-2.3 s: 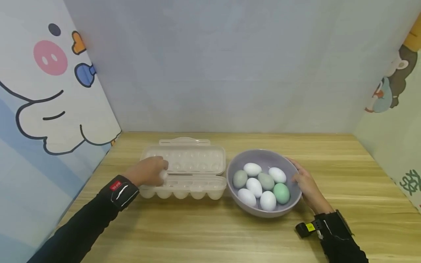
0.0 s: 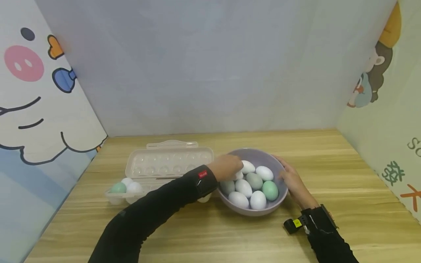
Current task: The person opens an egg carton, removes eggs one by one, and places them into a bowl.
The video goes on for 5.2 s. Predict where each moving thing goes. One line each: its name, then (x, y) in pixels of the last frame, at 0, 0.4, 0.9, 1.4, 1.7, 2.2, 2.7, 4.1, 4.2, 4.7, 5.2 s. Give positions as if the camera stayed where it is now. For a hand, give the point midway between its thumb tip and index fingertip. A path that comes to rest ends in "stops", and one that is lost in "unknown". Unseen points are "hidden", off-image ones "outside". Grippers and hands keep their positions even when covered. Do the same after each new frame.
white egg: (135, 189) (135, 189) (132, 189) (129, 189) (132, 184) (158, 164) (228, 164) (246, 171) stops
left hand: (233, 170) (217, 161) (148, 173) (136, 186) (140, 181) (165, 164) (225, 163) (217, 155) (196, 153) (123, 184) (123, 185)

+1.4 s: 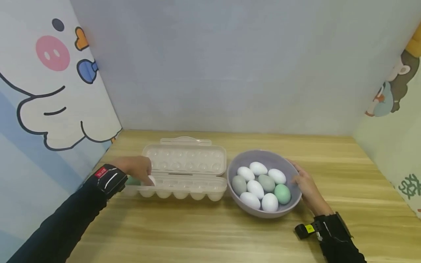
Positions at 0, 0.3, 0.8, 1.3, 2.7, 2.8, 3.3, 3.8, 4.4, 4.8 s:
white egg: (150, 180) (152, 176) (177, 159) (244, 163) (259, 172) stops
mint green egg: (132, 182) (132, 182) (132, 182) (132, 182) hidden hidden hidden (136, 178) (170, 171) (222, 178)
left hand: (150, 179) (155, 174) (180, 159) (240, 163) (231, 154) (211, 150) (139, 176) (138, 178) (176, 171) (224, 178)

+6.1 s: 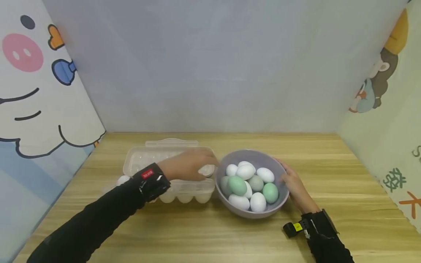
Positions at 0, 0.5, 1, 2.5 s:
white egg: (124, 181) (124, 181) (124, 181) (265, 175)
left hand: (208, 170) (138, 167) (129, 180) (260, 175)

